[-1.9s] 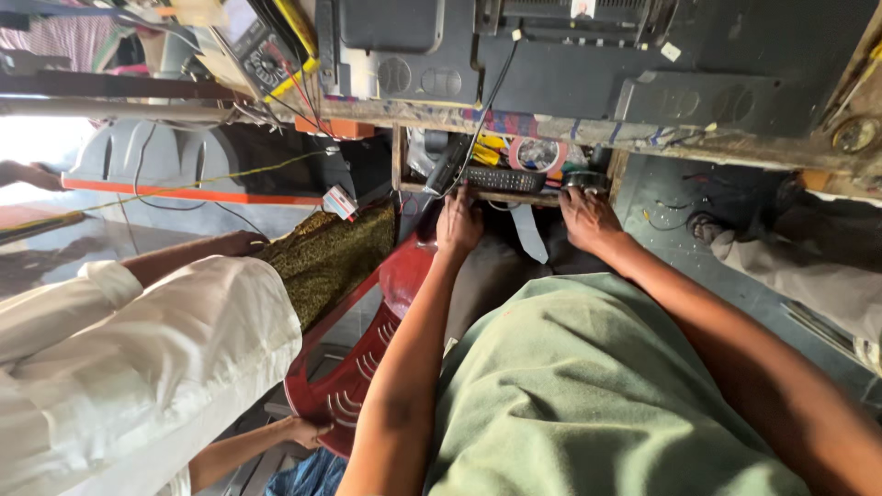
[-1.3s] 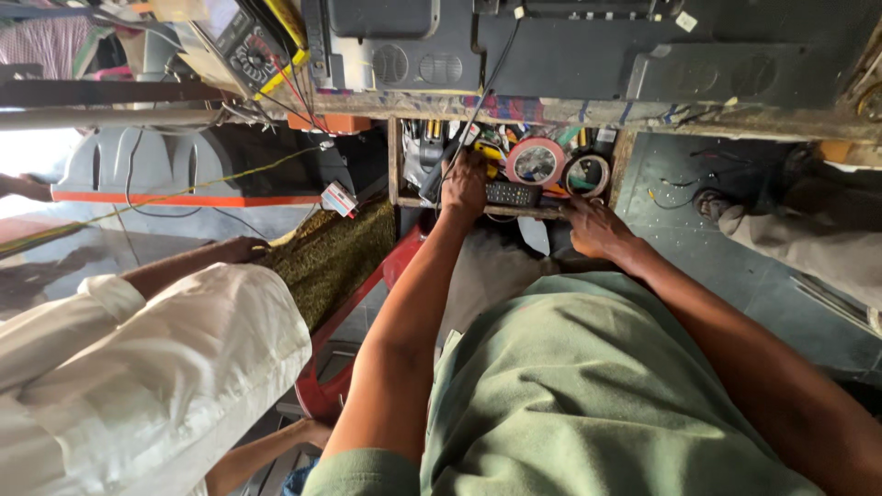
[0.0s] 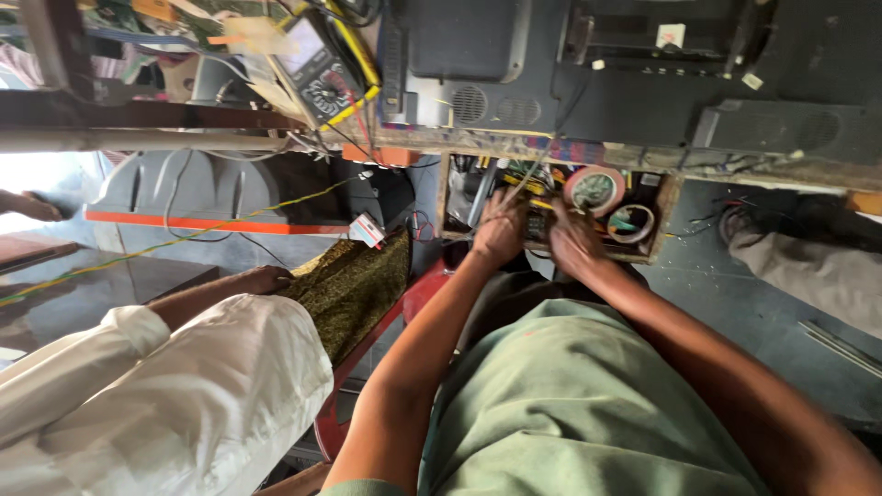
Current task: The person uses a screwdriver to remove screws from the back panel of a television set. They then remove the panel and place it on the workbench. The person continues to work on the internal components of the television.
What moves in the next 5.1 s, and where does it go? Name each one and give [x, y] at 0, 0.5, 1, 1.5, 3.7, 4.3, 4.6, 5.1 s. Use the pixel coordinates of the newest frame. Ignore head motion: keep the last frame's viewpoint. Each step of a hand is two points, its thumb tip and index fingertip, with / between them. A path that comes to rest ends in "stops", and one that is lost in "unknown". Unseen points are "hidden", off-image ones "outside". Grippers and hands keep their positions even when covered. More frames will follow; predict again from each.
green-handled screwdriver with yellow shaft: hidden [610, 224] [600, 102] [522, 49] hidden [519, 71] [527, 68] [540, 63]
left hand: [522, 224]/[528, 203] [568, 224]/[567, 203] [540, 142]/[517, 75] [520, 127]/[515, 51] unknown
right hand: [560, 237]/[560, 231] [669, 241]/[661, 210] [579, 120]/[614, 70] [514, 65]/[530, 29] [516, 63]/[532, 57] [513, 81]/[522, 78] unknown

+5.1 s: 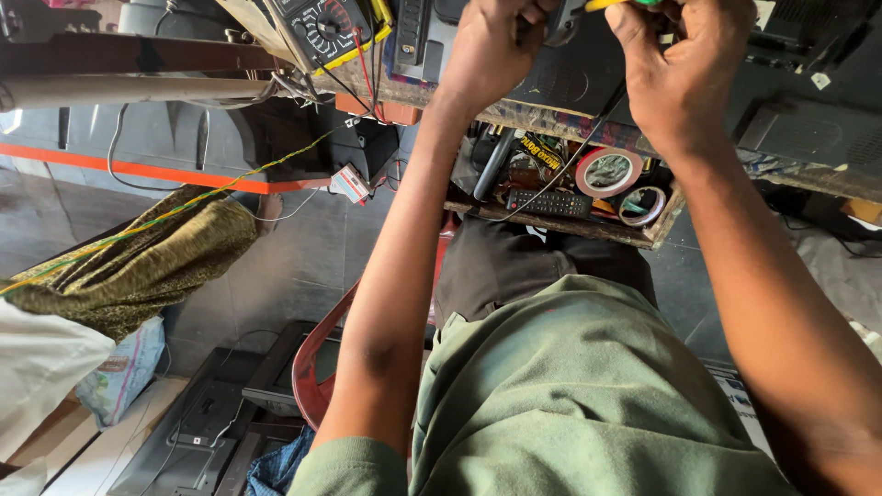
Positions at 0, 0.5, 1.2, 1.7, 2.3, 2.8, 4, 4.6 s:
green-handled screwdriver with yellow shaft: [620, 3] [627, 9] [624, 8] [628, 1] outside outside outside outside
left hand: [535, 25]/[543, 3] [544, 38]/[565, 4] [536, 44]/[559, 14] [538, 34]/[550, 10] [570, 28]/outside [589, 15]/outside outside outside
right hand: [622, 17]/[641, 9] [605, 32]/[612, 17] [587, 28]/[607, 9] unknown

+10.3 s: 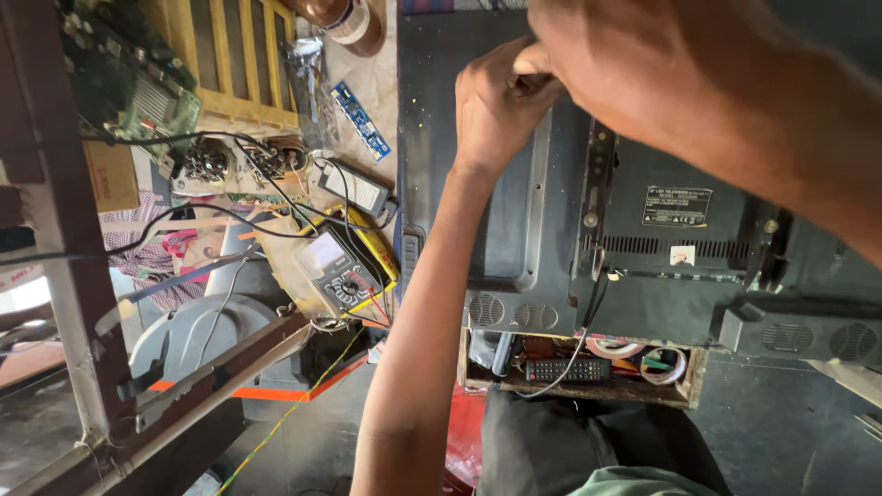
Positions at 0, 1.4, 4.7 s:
left hand: [560, 75]/[542, 59] [516, 107]/[524, 69] [706, 59]/[687, 53]

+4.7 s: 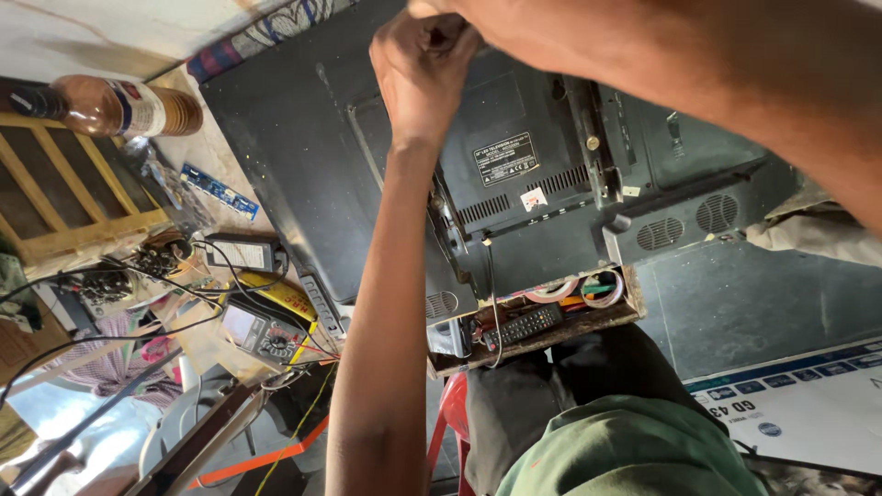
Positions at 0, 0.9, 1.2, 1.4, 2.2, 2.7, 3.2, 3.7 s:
green-handled screwdriver with yellow shaft: hidden [493, 22] [495, 26] [488, 22] [484, 16] [480, 3] outside outside
left hand: [473, 26]/[452, 28] [490, 64]/[482, 57] [497, 64]/[482, 46] [491, 60]/[476, 50] [489, 65]/[476, 54] [488, 60]/[480, 44] [468, 64]/[481, 60] [468, 39]/[475, 23]

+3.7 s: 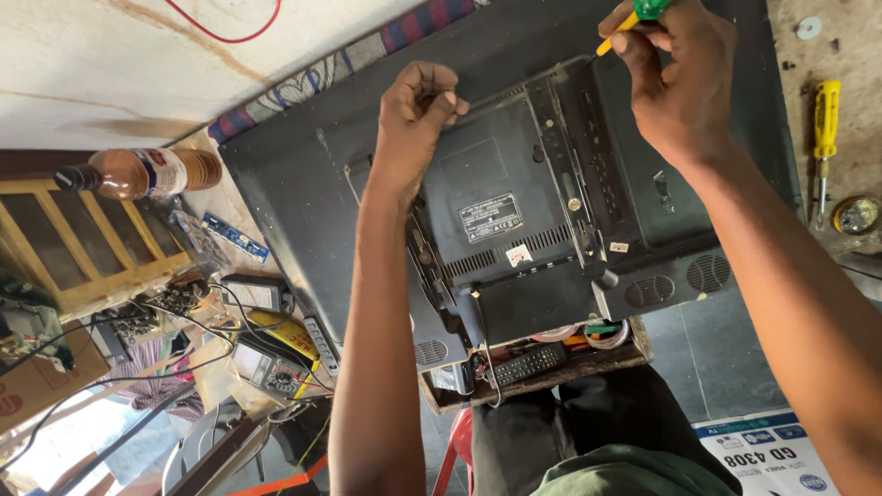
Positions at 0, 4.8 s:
left hand: [447, 97]/[452, 84] [595, 68]/[598, 52]
right hand: [625, 29]/[616, 31] [764, 54]/[789, 46]

